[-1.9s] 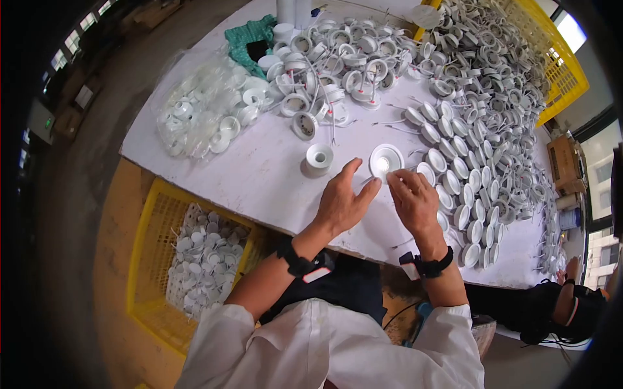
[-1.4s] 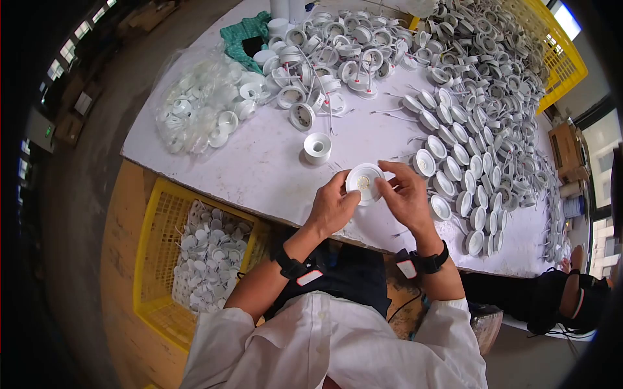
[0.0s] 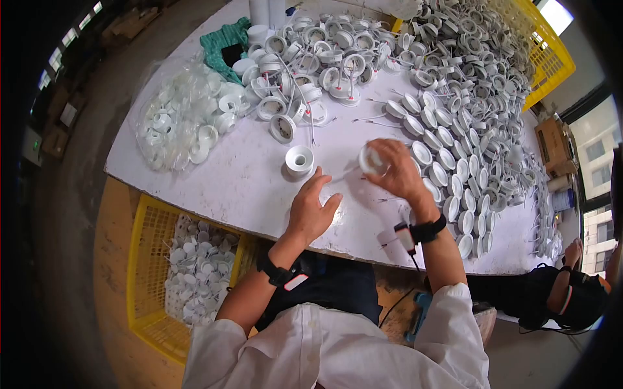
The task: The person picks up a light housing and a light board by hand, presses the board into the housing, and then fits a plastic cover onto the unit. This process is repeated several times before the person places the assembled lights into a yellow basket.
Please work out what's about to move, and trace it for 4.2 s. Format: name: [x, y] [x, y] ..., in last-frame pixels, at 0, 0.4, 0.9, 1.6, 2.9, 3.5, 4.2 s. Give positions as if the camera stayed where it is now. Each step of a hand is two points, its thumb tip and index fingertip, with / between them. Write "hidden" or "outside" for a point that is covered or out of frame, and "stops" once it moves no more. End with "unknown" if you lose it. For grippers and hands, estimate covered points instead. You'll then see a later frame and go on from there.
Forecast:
white round light housing with wire: [374, 160] [402, 135] [400, 130] [403, 135] stops
white round light housing with wire: [310, 94] [310, 94] [310, 94] [311, 94] [297, 184] [271, 201] [292, 202]
white plastic reflector cover: [299, 159] [299, 159] [299, 159] [299, 159] [299, 159] [298, 158] [303, 200]
left hand: [334, 194]/[327, 176] [331, 219]/[333, 213] [327, 222]/[330, 217] [302, 224]/[306, 220] [303, 199]/[301, 190] [275, 214]/[276, 206] [292, 210]/[296, 207]
right hand: [369, 174]/[371, 145] [394, 142]/[403, 125] [395, 128]/[409, 118] [316, 119]/[322, 125] [340, 185]/[339, 185] [294, 174]/[303, 141] [305, 220]/[301, 179]

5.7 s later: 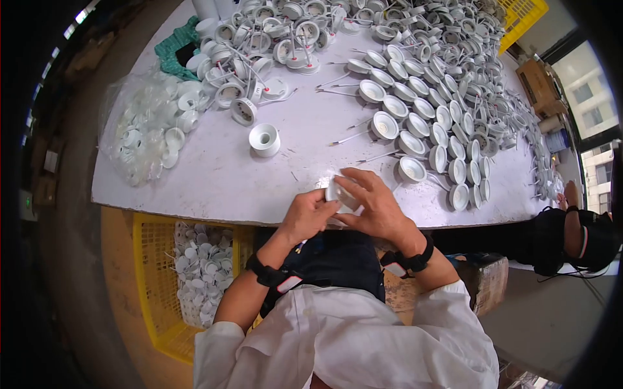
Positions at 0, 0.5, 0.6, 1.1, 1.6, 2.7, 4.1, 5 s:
white round light housing with wire: [339, 194] [440, 189] [441, 186] [437, 192] stops
white round light housing with wire: [243, 111] [243, 111] [243, 111] [243, 111] [243, 111] [242, 109] [241, 218] [223, 192]
white plastic reflector cover: [341, 194] [442, 189] [442, 186] hidden hidden hidden hidden hidden
white plastic reflector cover: [263, 137] [263, 137] [263, 137] [263, 137] [263, 135] [313, 137] [234, 173] [247, 181]
left hand: [336, 202]/[338, 202] [370, 224]/[371, 212] [371, 223]/[371, 212] [344, 219]/[346, 210] [266, 227]/[267, 221] [232, 107]/[233, 97] [242, 245]/[235, 221] [223, 214]/[222, 194]
right hand: [342, 216]/[339, 177] [431, 200]/[443, 178] [431, 195]/[444, 176] [416, 182]/[424, 164] [260, 148]/[262, 121] [309, 153]/[312, 121] [238, 188]/[225, 151] [255, 201]/[237, 159]

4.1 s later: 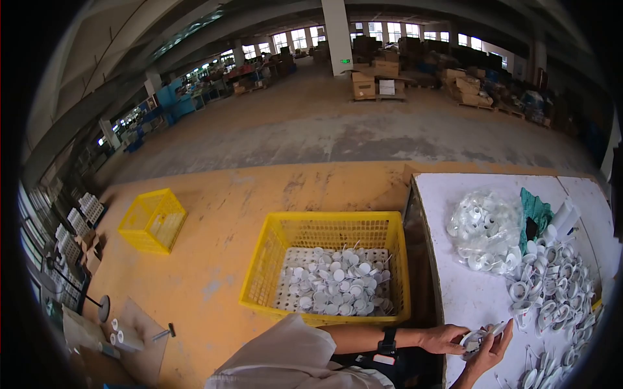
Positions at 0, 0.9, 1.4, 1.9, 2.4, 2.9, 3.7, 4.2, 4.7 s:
white round light housing with wire: [473, 342] [479, 323] [467, 326] [451, 318] [443, 330] [445, 324] [444, 334] [456, 334] [467, 340]
white plastic reflector cover: [497, 330] [497, 340] [496, 346] [478, 330] [444, 329] [444, 323] [444, 334] [456, 333] [469, 340]
left hand: [463, 349]/[471, 339] [472, 330]/[478, 323] [475, 331]/[474, 328] [458, 321]/[456, 316] [449, 331]/[448, 332] [440, 330]/[444, 329] [437, 334]/[445, 329] [450, 333]/[458, 326] [465, 339]/[469, 334]
right hand: [491, 336]/[510, 320] [485, 348]/[511, 331] [486, 354]/[509, 339] [467, 337]/[487, 321] [440, 339]/[456, 321] [438, 332]/[449, 320] [456, 332]/[460, 325] [468, 335]/[471, 327] [476, 343]/[480, 336]

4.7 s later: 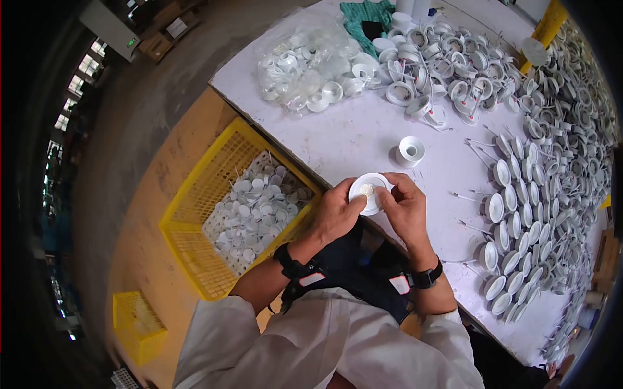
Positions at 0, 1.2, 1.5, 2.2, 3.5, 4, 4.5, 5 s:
white round light housing with wire: [370, 193] [416, 196] [467, 168] [499, 151] hidden hidden hidden hidden
white round light housing with wire: hidden hidden hidden [466, 109] [468, 103] [467, 129] [407, 172] [351, 160]
white plastic reflector cover: [370, 193] [416, 196] [467, 168] hidden hidden hidden hidden hidden
left hand: [360, 197]/[365, 186] [409, 206]/[411, 208] [421, 194]/[421, 187] [401, 215]/[406, 214] [388, 219]/[393, 216] [388, 224]/[393, 221] [422, 202]/[424, 187] [365, 180]/[365, 158]
right hand: [379, 192]/[379, 180] [409, 214]/[423, 172] [458, 181]/[469, 152] [492, 155]/[501, 144] [470, 111]/[478, 110] [485, 118]/[478, 122] [431, 184]/[426, 185] [401, 207]/[400, 191]

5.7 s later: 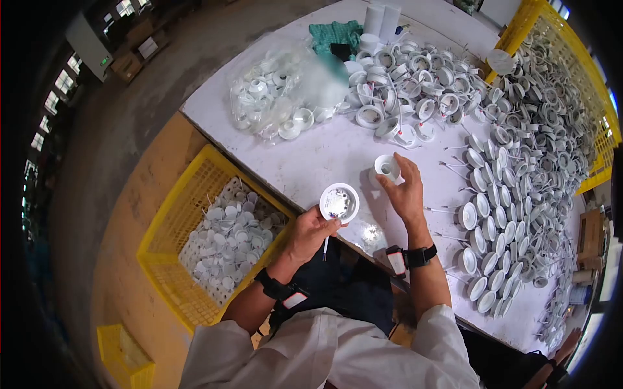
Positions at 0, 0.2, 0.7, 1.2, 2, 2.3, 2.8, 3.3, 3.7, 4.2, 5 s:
white round light housing with wire: [339, 203] [339, 199] [351, 205] [360, 213] [354, 212] [353, 214] [359, 215] [401, 210] [463, 169] stops
white round light housing with wire: hidden hidden hidden hidden hidden hidden hidden hidden hidden [426, 108] [395, 191]
white plastic reflector cover: [386, 166] [393, 165] [356, 208] [362, 214] [355, 212] [353, 214] [360, 215] [402, 210] [463, 168] hidden hidden
left hand: [331, 222]/[334, 209] [335, 214]/[338, 202] [347, 216]/[350, 208] [358, 224]/[357, 214] [353, 223]/[353, 213] [348, 220]/[350, 216] [354, 219]/[357, 216] [387, 224]/[385, 221] [375, 230]/[379, 226] [367, 241]/[373, 239] [359, 188]/[393, 201]
right hand: [379, 178]/[396, 157] [389, 174]/[402, 158] [353, 228]/[363, 186] [366, 214]/[369, 203] [365, 214]/[373, 216] [365, 212]/[371, 211] [370, 217]/[378, 205] [396, 227]/[404, 192] [457, 175]/[465, 157] [430, 120]/[433, 118] [411, 240]/[407, 230]

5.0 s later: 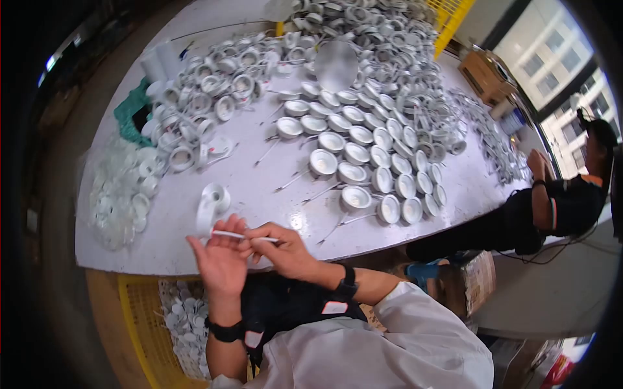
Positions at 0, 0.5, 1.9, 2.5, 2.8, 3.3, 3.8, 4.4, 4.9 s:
white round light housing with wire: [205, 218] [178, 253] [212, 249] [221, 248] [225, 248] [223, 249] [224, 249] [244, 228] [297, 145]
white plastic reflector cover: [216, 195] [216, 195] [219, 245] [227, 245] [231, 244] [229, 246] [230, 246] [249, 226] [301, 144]
left hand: [186, 236]/[221, 221] [182, 267]/[181, 252] [212, 257]/[218, 246] [220, 257]/[218, 251] [221, 256]/[221, 248] [220, 257]/[220, 249] [219, 253]/[223, 248] [251, 239]/[252, 234] [243, 237]/[248, 233]
right hand: [256, 242]/[245, 237] [226, 213]/[223, 193] [223, 261]/[200, 231] [222, 247]/[218, 235] [228, 245]/[224, 233] [228, 242]/[224, 236] [230, 243]/[227, 235] [249, 246]/[230, 214] [295, 155]/[297, 132]

